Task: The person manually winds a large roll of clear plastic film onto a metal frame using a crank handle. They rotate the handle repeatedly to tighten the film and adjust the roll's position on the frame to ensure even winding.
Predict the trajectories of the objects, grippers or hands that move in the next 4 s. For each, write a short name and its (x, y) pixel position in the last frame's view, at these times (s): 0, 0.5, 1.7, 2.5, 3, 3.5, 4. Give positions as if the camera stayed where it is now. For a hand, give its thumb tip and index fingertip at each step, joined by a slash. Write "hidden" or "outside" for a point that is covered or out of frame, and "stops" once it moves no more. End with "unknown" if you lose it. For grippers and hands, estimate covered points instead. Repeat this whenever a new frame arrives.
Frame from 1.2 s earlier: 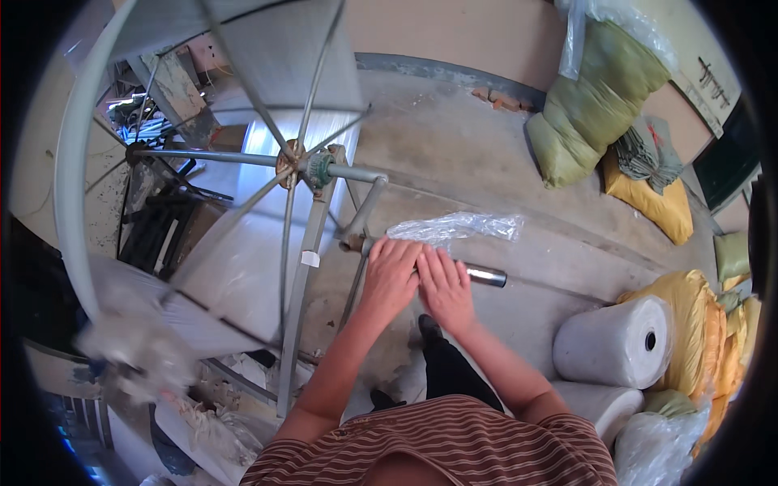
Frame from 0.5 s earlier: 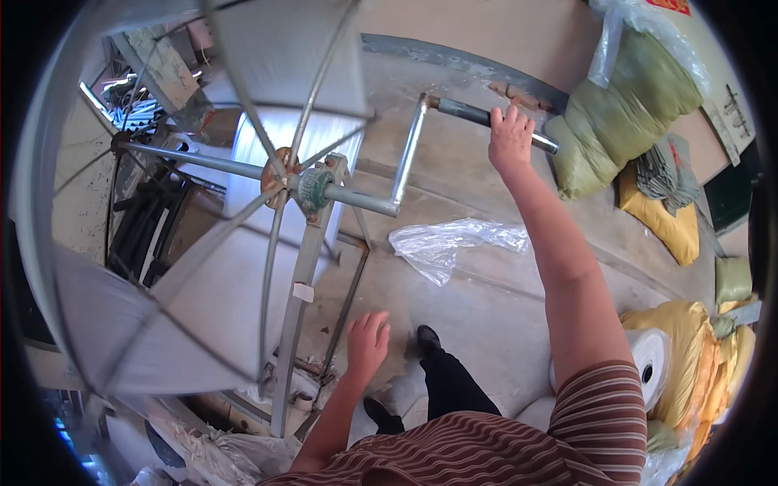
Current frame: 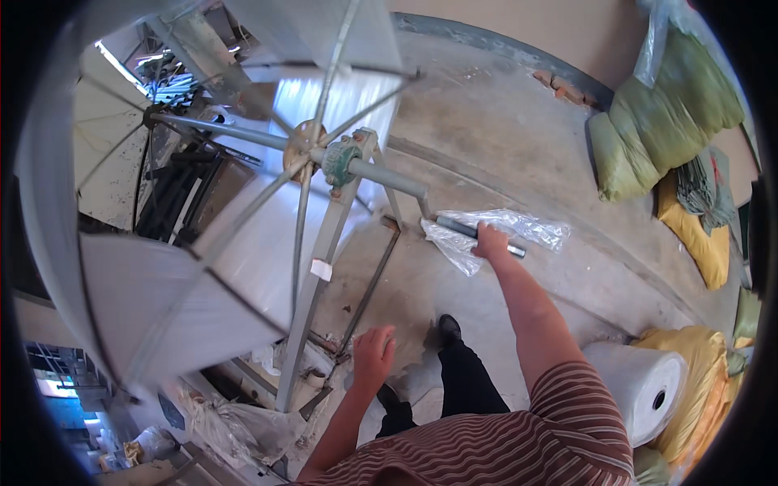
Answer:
metal crank handle of the film winding reel: (478, 234) (448, 333) (485, 211) (488, 305) (548, 99) (493, 199) (449, 315)
left hand: (394, 342)/(393, 330) (431, 356)/(441, 340) (477, 215)/(483, 197) (462, 333)/(470, 316) (426, 296)/(428, 282) (407, 312)/(407, 300) (412, 361)/(414, 345)
right hand: (475, 251)/(482, 230) (457, 349)/(467, 328) (546, 393)/(549, 385) (480, 329)/(476, 302) (544, 135)/(549, 86) (487, 222)/(496, 193) (451, 332)/(463, 318)

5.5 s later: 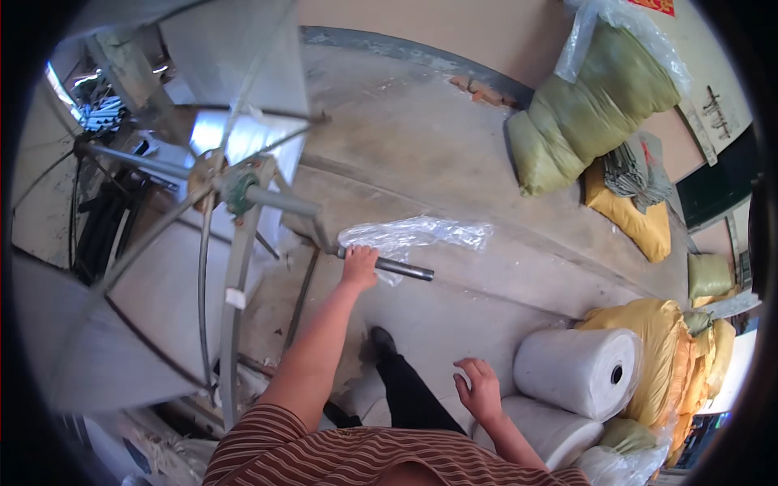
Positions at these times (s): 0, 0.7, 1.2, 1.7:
metal crank handle of the film winding reel: (384, 264) (375, 307) (437, 106) (401, 223)
left hand: (372, 272)/(375, 255) (355, 352)/(349, 332) (330, 327)/(325, 308) (315, 337)/(308, 321)
right hand: (457, 378)/(457, 367) (394, 318)/(380, 292) (452, 134)/(444, 92) (400, 245)/(405, 218)

